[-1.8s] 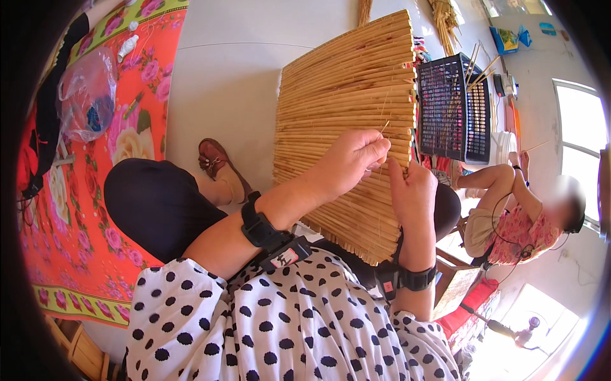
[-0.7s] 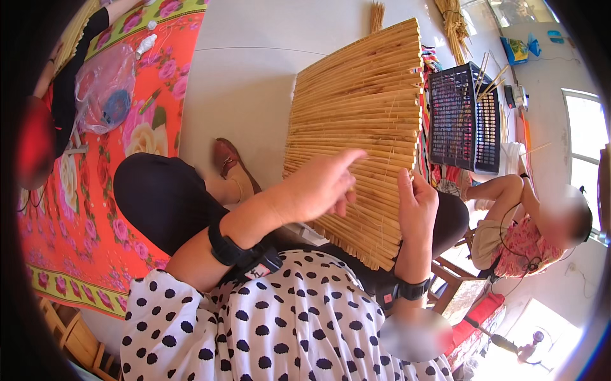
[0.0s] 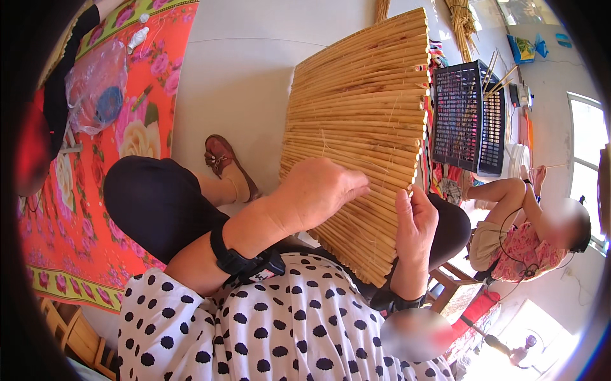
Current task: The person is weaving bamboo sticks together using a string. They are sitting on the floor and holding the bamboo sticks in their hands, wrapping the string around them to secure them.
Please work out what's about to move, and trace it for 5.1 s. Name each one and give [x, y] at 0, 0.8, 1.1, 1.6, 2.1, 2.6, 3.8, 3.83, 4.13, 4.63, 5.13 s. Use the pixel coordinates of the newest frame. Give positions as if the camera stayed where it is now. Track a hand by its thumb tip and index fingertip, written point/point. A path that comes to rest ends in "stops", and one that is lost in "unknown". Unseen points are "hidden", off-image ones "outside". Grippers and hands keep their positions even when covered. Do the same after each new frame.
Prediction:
woven bamboo stick mat: [358, 133] [360, 135] [360, 133] [362, 131] [362, 131] [361, 132] [339, 122] [339, 122] stops
white string with needle: [374, 187] [379, 185] [375, 179] [375, 179] [375, 178] [374, 178] [273, 184] [272, 183] hidden hidden hidden
left hand: [364, 192]/[358, 188] [365, 189]/[357, 182] [363, 185]/[360, 180] [350, 183]/[360, 177] [351, 183]/[360, 176] [348, 183]/[353, 179] [265, 173]/[273, 168] [265, 173]/[273, 169] [269, 171]/[275, 168] stops
right hand: [398, 188]/[397, 195] [396, 192]/[397, 184] [396, 194]/[397, 184] [395, 193]/[397, 185] [394, 193]/[396, 185] [392, 195]/[394, 183] [326, 227]/[340, 183] [328, 227]/[341, 184] stops

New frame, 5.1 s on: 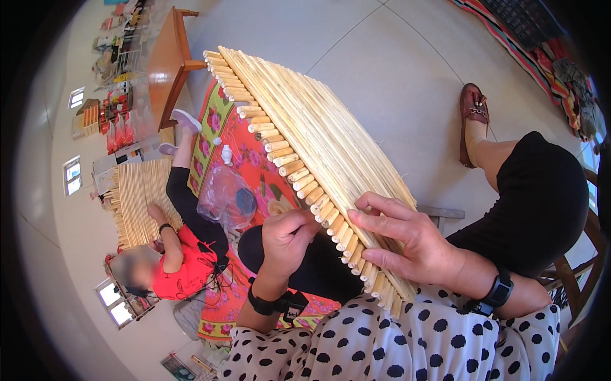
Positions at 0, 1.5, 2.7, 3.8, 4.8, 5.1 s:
woven bamboo stick mat: [320, 162] [317, 164] [314, 165] [317, 174] [378, 91] [374, 135]
left hand: [314, 221]/[316, 220] [312, 223]/[315, 224] [321, 213]/[316, 190] [260, 127]/[265, 128] [416, 187]/[406, 167] [359, 159]/[340, 138]
right hand: [368, 255]/[350, 214] [366, 257]/[349, 215] [364, 256]/[346, 215] [373, 236]/[358, 206] [393, 56]/[414, 44] [419, 129]/[430, 103]

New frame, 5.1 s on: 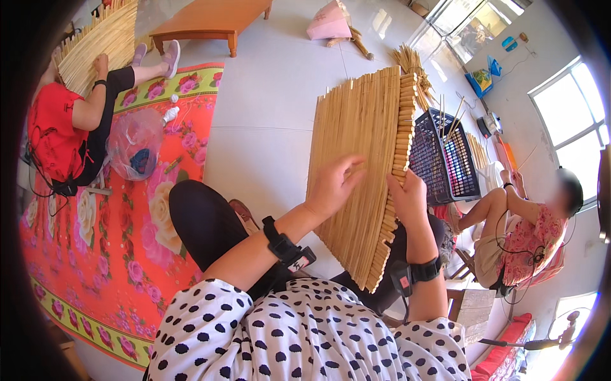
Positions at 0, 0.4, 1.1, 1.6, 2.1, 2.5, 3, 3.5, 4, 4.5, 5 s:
woven bamboo stick mat: [361, 171] [352, 189] [367, 192] [348, 160] [307, 169] [286, 166] [283, 159] [290, 154] [284, 157] stops
left hand: [362, 171]/[362, 158] [380, 174]/[378, 170] [322, 124]/[327, 126] [365, 154]/[354, 170] [302, 151]/[294, 164] [275, 146]/[266, 158] [278, 145]/[271, 157] [247, 168]/[251, 184] [279, 145]/[274, 159] [265, 141]/[266, 158] [278, 147]/[272, 160]
right hand: [388, 176]/[392, 172] [381, 190]/[386, 195] [399, 158]/[412, 176] [365, 138]/[387, 150] [320, 166]/[330, 152] [287, 153]/[298, 145] [286, 147]/[299, 143] [297, 137]/[311, 133] [286, 146]/[299, 141] [290, 141]/[303, 137] [286, 147]/[298, 142]

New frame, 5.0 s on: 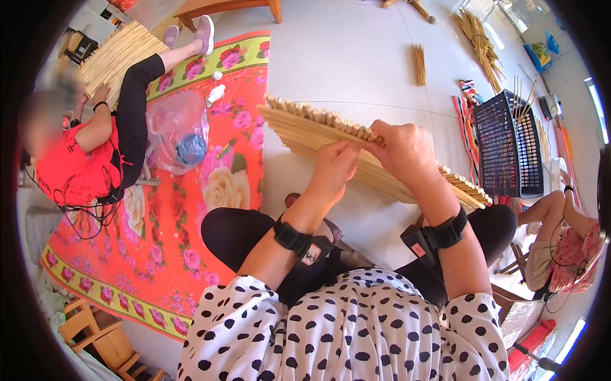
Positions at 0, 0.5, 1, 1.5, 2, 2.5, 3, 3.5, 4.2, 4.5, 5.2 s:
woven bamboo stick mat: [368, 157] [363, 163] [363, 163] [365, 149] [364, 159] [360, 165] [376, 137] [363, 158] [342, 178] [339, 179] [330, 178]
white string with needle: hidden hidden hidden [334, 154] [351, 147] [344, 158] [274, 192] [285, 208] [260, 249] [256, 247] [250, 247]
left hand: [358, 145]/[352, 162] [342, 153]/[339, 173] [352, 151]/[348, 166] [316, 202]/[315, 202] [356, 151]/[345, 143] [345, 171]/[345, 183] [161, 279]/[166, 288] [203, 210]/[191, 197] [291, 196]/[305, 211] [295, 189]/[308, 210] [292, 197]/[305, 188]
right hand: [368, 146]/[382, 140] [363, 151]/[369, 138] [361, 148]/[373, 141] [368, 128]/[382, 122] [362, 141]/[377, 134] [358, 153]/[371, 147] [386, 108]/[398, 103] [366, 140]/[381, 134] [358, 201]/[362, 187] [368, 223]/[359, 197] [374, 241]/[362, 202]

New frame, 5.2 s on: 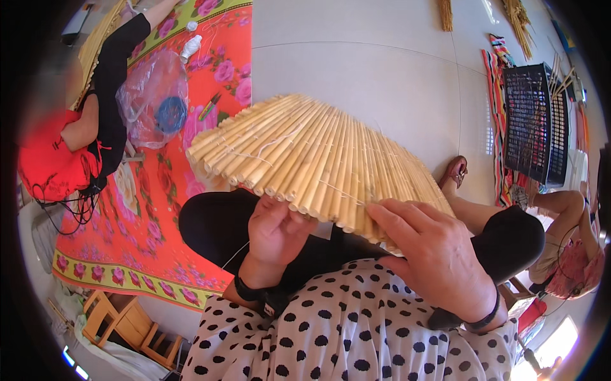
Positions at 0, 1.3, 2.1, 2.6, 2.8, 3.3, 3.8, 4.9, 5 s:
woven bamboo stick mat: [334, 167] [334, 172] [367, 129] [380, 159] [384, 160] [388, 150] [405, 126] [428, 115] [428, 118]
white string with needle: [236, 254] hidden [237, 266] [251, 253] [252, 257] [261, 252] [287, 253] [353, 183] [353, 186]
left hand: [281, 194]/[299, 181] [263, 186]/[283, 173] [322, 93]/[340, 106] [376, 108]/[389, 129] [373, 113]/[391, 138] [381, 125]/[404, 139] [197, 226]/[185, 212] [279, 198]/[293, 206] [278, 197]/[289, 204]
right hand: [390, 258]/[379, 211] [397, 281]/[379, 240] [386, 130]/[404, 114] [407, 144]/[433, 135] [410, 139]/[433, 135] [418, 126]/[439, 117] [444, 88]/[459, 72] [472, 83]/[475, 65] [471, 86]/[473, 68]

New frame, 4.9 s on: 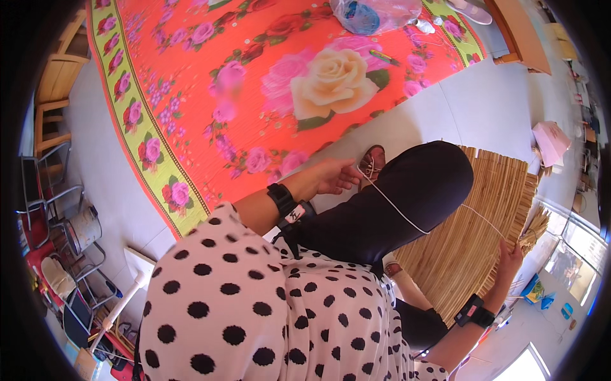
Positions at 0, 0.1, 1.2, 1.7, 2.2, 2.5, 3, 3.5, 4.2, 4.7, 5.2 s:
woven bamboo stick mat: [468, 229] [467, 230] [467, 230] [467, 231] [469, 229] [473, 235] [479, 220] [481, 219] [482, 222] [473, 231] [478, 221]
white string with needle: [401, 211] [401, 213] hidden hidden hidden [484, 235] [475, 238] [480, 234] [477, 237] [467, 234] [442, 204]
right hand: [502, 240]/[508, 236] [501, 240]/[506, 236] [491, 234]/[500, 234] [492, 237]/[502, 235] [492, 240]/[498, 242] [489, 245]/[496, 252] [490, 242]/[494, 249] [491, 241]/[496, 244] [491, 242]/[496, 246] [480, 246]/[487, 243] [458, 250]/[475, 229]

